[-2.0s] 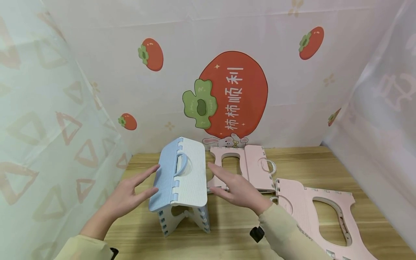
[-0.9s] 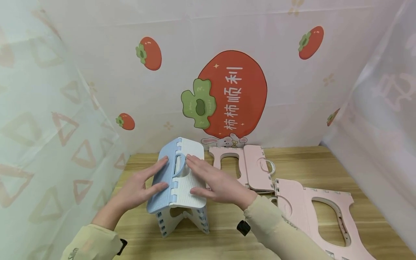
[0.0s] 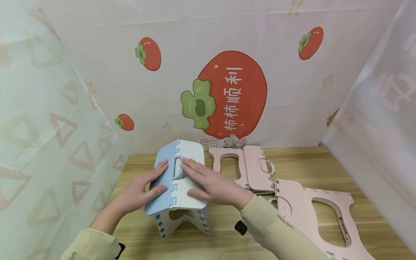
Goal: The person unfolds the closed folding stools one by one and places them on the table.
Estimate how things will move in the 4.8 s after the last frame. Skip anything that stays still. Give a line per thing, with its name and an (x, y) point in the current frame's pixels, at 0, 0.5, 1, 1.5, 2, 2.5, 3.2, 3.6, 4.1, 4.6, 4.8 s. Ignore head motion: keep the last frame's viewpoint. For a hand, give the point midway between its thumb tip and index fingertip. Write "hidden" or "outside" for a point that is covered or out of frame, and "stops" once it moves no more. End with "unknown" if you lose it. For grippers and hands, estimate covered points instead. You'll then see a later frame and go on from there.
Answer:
left hand: (164, 177) (163, 178) (164, 180) (165, 181) (165, 182) (165, 182) (164, 180) (164, 172) (166, 177) (169, 184) (165, 175)
right hand: (181, 180) (183, 181) (184, 183) (184, 185) (183, 185) (183, 185) (183, 185) (182, 189) (187, 182) (189, 177) (185, 183)

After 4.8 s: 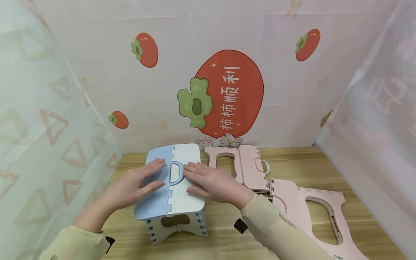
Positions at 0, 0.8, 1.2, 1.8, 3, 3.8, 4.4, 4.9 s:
blue and white folding stool: (172, 188) (171, 188) (171, 187) (168, 187) (161, 185) (157, 185) (154, 185) (154, 186)
left hand: (161, 175) (163, 160) (159, 163) (151, 165) (139, 173) (135, 175) (132, 177) (131, 179)
right hand: (181, 183) (161, 221) (163, 217) (163, 212) (166, 202) (164, 211) stops

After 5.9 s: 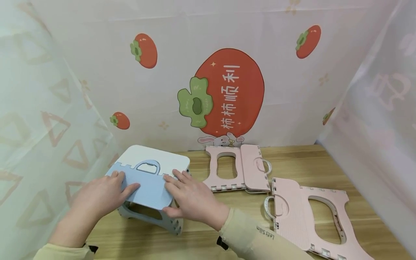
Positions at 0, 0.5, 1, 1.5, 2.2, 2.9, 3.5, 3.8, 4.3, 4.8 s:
blue and white folding stool: (150, 183) (149, 178) (152, 173) (153, 171) (154, 171) (154, 169) (155, 166) (155, 164) stops
left hand: (124, 188) (128, 184) (137, 178) (139, 178) (139, 177) (140, 175) (142, 170) (142, 167) stops
right hand: (162, 200) (167, 190) (173, 182) (175, 178) (176, 176) (178, 175) (181, 173) (181, 170) stops

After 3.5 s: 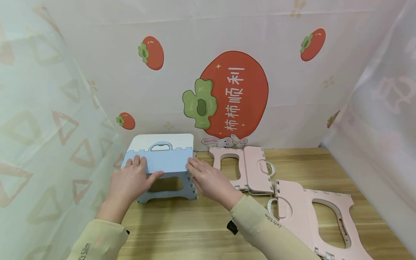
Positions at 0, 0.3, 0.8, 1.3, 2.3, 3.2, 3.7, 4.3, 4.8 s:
left hand: (147, 169) (147, 167) (147, 165) (147, 164) (147, 162) (182, 172) (206, 180) (223, 185) (231, 186)
right hand: (185, 173) (185, 170) (186, 168) (186, 167) (186, 168) (228, 165) (246, 166) (259, 167) (263, 169)

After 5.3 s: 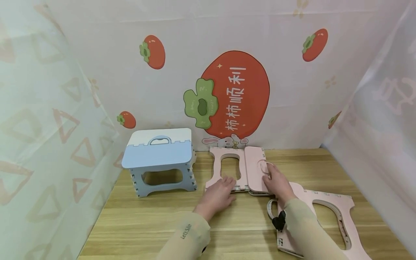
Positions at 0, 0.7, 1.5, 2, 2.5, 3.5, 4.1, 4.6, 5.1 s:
left hand: (232, 189) (229, 190) (226, 187) stops
right hand: (264, 169) (262, 171) (271, 164) (273, 165) (276, 166) (272, 165) (271, 163) (273, 160) (272, 155)

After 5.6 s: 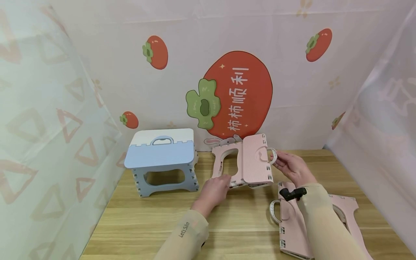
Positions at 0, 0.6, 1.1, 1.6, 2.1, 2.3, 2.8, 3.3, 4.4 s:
pink folding stool: (242, 162) (241, 160) (241, 158) (240, 157) stops
left hand: (226, 185) (225, 183) (224, 183) (224, 180) (222, 179) (221, 179) (220, 179) (220, 178) (226, 180)
right hand: (274, 153) (272, 147) (270, 145) (268, 144) (264, 141) (263, 141) (261, 139) (259, 136) (255, 130)

